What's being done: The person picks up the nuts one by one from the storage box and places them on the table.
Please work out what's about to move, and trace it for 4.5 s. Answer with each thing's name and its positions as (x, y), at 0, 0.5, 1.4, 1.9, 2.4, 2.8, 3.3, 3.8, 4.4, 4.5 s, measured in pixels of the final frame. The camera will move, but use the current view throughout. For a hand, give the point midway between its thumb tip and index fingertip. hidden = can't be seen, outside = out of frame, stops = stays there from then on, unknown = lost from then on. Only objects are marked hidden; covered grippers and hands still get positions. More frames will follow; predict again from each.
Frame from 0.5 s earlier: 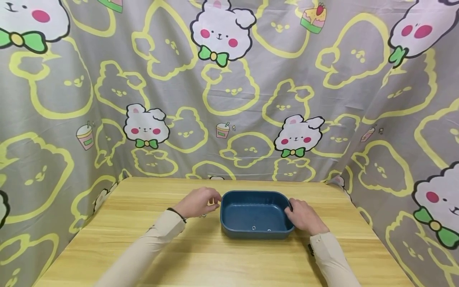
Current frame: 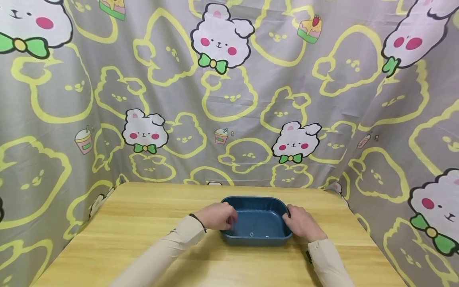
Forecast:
left hand: (233, 227) (234, 236) (250, 238) (257, 238) (258, 239) (250, 235) (245, 231) stops

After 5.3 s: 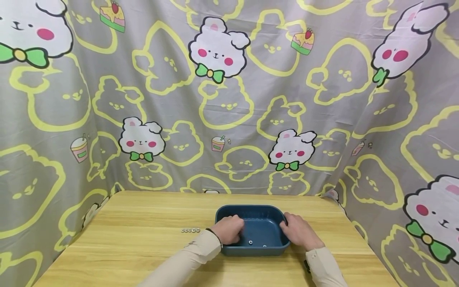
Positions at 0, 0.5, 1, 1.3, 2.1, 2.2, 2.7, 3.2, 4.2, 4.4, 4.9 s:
small silver hex nut: hidden hidden (230, 225) (225, 221) (213, 218) (210, 218) hidden hidden hidden hidden hidden
left hand: (238, 238) (235, 236) (230, 230) (225, 227) (213, 221) (210, 220) (194, 224) (187, 231) (180, 236) (182, 237) (184, 238)

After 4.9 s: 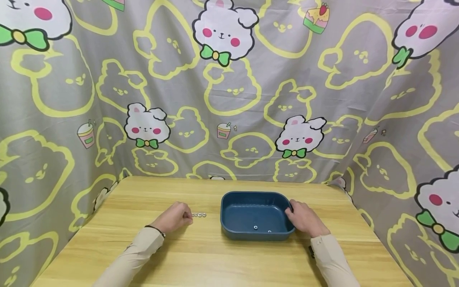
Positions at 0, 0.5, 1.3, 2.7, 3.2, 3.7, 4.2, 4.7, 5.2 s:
left hand: (191, 224) (191, 223) (191, 222) (229, 206) (251, 222) (256, 229) stops

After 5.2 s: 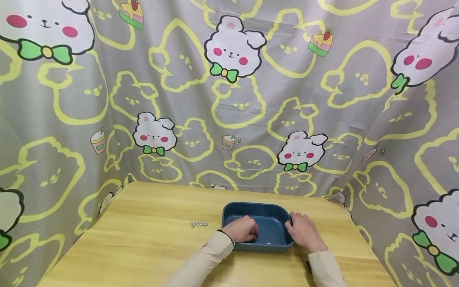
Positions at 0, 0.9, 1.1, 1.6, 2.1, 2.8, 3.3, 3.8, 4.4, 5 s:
small silver hex nut: hidden hidden hidden hidden (235, 220) (217, 215) (205, 221) hidden hidden hidden
left hand: (258, 240) (256, 242) (256, 242) (252, 238) (237, 228) (219, 220) (207, 226) (199, 232) (195, 235) (194, 234)

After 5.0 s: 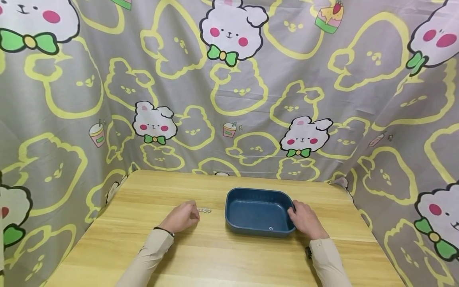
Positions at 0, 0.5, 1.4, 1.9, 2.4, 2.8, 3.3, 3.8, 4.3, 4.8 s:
left hand: (198, 223) (198, 218) (198, 214) (203, 195) (238, 209) (250, 221) (248, 226) (253, 226) (265, 231) (276, 231)

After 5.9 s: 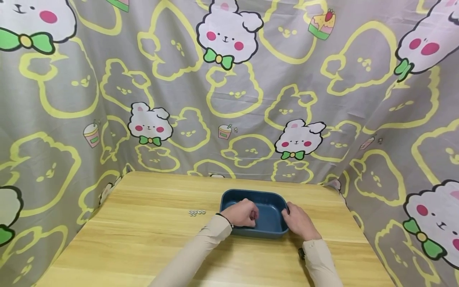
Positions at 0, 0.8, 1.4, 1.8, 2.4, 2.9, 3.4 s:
small silver hex nut: (254, 218) (242, 215) (236, 211) (229, 208) (219, 204) (209, 205) (202, 211)
left hand: (256, 224) (245, 220) (239, 216) (232, 213) (222, 209) (212, 209) (204, 215)

